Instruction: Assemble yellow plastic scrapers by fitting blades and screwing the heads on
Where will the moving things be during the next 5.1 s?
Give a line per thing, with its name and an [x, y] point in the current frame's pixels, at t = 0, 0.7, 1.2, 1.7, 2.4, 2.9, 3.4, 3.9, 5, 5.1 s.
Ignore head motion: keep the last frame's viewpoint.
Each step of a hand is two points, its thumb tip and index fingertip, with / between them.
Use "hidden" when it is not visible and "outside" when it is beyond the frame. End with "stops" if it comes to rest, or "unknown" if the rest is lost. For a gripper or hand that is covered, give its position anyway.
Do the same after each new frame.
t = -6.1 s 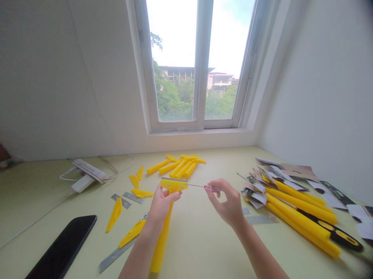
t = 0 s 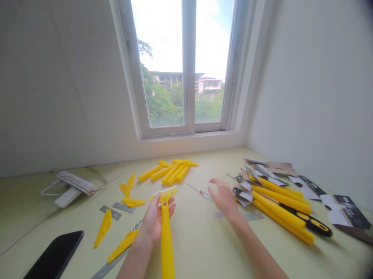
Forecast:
yellow scraper with blade: [166, 229] [169, 229] [171, 229] [174, 226] [175, 227] [168, 210] [158, 207] [156, 206] [158, 200] [160, 199]
black and white packaging card: [273, 177] [261, 168] [253, 163] [184, 196] [180, 213] [190, 204] [184, 210] [182, 208] [187, 201] [187, 200]
left hand: [163, 195]/[169, 195] [167, 198]/[169, 195] [168, 198]/[170, 196] [176, 197]/[173, 188] [172, 193]/[172, 190] [154, 192]/[158, 190] [138, 198]/[143, 195] [136, 199]/[141, 197] [146, 192]/[147, 192] [151, 191]/[148, 190]

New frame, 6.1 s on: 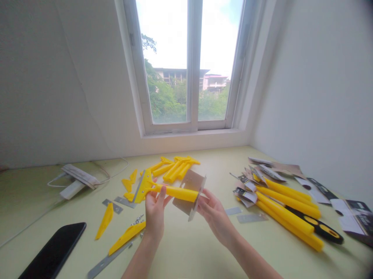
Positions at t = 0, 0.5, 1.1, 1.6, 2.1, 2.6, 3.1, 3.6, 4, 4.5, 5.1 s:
yellow scraper with blade: [168, 191] [170, 192] [174, 194] [176, 195] [180, 199] [191, 205] [206, 199] [202, 205] [200, 208] [197, 205] [195, 202]
black and white packaging card: [192, 195] [195, 197] [191, 206] [192, 202] [189, 216] [190, 204] [201, 192] [202, 200] [198, 196] [200, 189] [186, 189]
left hand: [163, 186]/[157, 179] [168, 188]/[162, 179] [175, 192]/[172, 185] [172, 192]/[169, 185] [183, 200]/[180, 194] [179, 192]/[186, 190] [172, 189]/[182, 181] [188, 198]/[181, 184] [187, 196]/[167, 187] [181, 194]/[196, 188] [177, 196]/[181, 188]
right hand: [200, 198]/[194, 188] [195, 204]/[192, 192] [190, 211]/[187, 200] [195, 207]/[190, 198] [196, 220]/[186, 209] [198, 206]/[191, 197] [209, 202]/[203, 194] [206, 197]/[201, 203] [203, 200]/[198, 210] unknown

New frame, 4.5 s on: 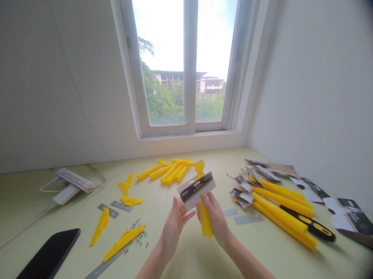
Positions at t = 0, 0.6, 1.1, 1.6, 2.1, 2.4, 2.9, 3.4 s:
yellow scraper with blade: [194, 207] [192, 205] [186, 209] [187, 208] [192, 222] [199, 229] [214, 220] [191, 223]
black and white packaging card: [196, 191] [183, 192] [170, 187] [170, 185] [175, 190] [185, 196] [206, 184] [175, 188]
left hand: [177, 196]/[193, 190] [174, 198]/[178, 190] [163, 199]/[168, 192] [166, 192]/[166, 186] [171, 194]/[169, 187] [179, 198]/[182, 194] [195, 210]/[195, 194] [176, 199]/[187, 194]

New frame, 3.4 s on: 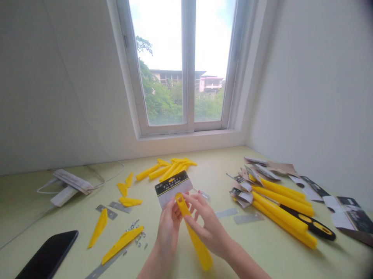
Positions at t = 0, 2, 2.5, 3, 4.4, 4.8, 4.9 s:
yellow scraper with blade: [190, 223] [272, 189] [274, 189] [272, 188] [271, 194] stops
black and white packaging card: [174, 188] [251, 177] [250, 177] [246, 177] stops
left hand: [175, 199]/[186, 194] [172, 199]/[179, 203] [174, 199]/[181, 204] stops
right hand: [189, 216]/[184, 197] [256, 176]/[260, 179] [254, 177]/[255, 176] [249, 173]/[252, 170] [246, 171]/[247, 168] [253, 159]/[252, 160] [253, 159]/[251, 160]

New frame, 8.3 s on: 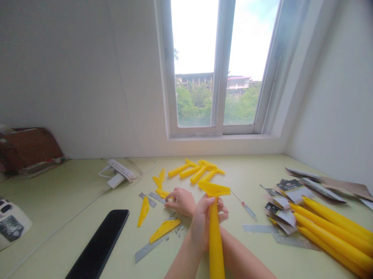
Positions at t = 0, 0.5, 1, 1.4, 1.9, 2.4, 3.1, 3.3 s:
yellow scraper handle: [214, 229] [212, 230] [212, 229] [218, 239] [220, 243] stops
metal scraper blade: [159, 198] [178, 188] [194, 180] [225, 182] [217, 193] [214, 197] [214, 201] [213, 201]
left hand: [213, 198]/[216, 199] [209, 195]/[212, 197] [209, 195]/[212, 193] [215, 205]/[215, 204] [217, 205]/[220, 207] [215, 203]/[218, 203] stops

